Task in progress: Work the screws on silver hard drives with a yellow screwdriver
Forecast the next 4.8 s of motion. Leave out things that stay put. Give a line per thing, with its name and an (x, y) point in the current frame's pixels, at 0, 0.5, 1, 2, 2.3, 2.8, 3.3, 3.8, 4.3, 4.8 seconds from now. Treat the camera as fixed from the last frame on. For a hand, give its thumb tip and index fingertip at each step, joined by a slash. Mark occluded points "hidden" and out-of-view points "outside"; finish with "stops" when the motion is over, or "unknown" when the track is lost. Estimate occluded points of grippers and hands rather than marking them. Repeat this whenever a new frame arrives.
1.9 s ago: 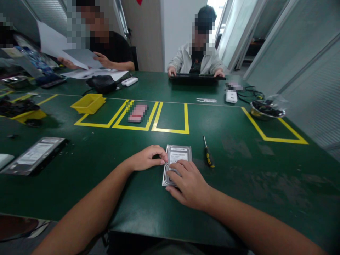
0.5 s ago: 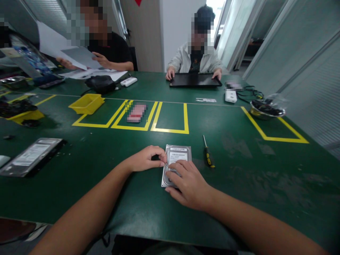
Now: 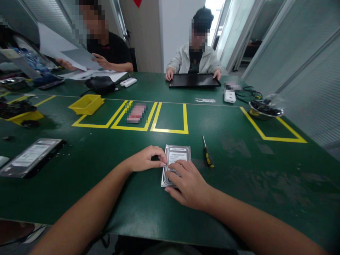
yellow and black screwdriver: (207, 154) (207, 154) (207, 154) (205, 149) (203, 146) (209, 132) (200, 124) (199, 122) (186, 135) (180, 138)
right hand: (167, 190)/(165, 175) (167, 190)/(165, 176) (184, 161)/(186, 162) (204, 155)/(204, 152) (204, 151)/(205, 149) (208, 134)/(214, 130) (207, 119)/(205, 103) (206, 114)/(199, 98) (185, 130)/(183, 119) (182, 129)/(180, 126)

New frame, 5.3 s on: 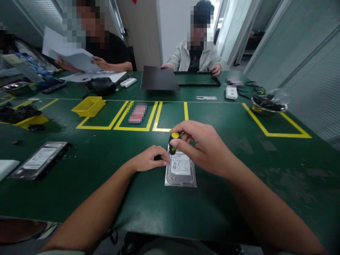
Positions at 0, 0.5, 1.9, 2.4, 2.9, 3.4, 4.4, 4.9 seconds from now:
yellow and black screwdriver: (173, 147) (169, 149) (169, 150) stops
right hand: (173, 142)/(172, 137) (168, 145)/(167, 142) (171, 147)/(164, 142) (171, 146)/(159, 145) (172, 145)/(160, 145) (171, 146)/(159, 143) (170, 145)/(161, 141) (170, 148)/(164, 148)

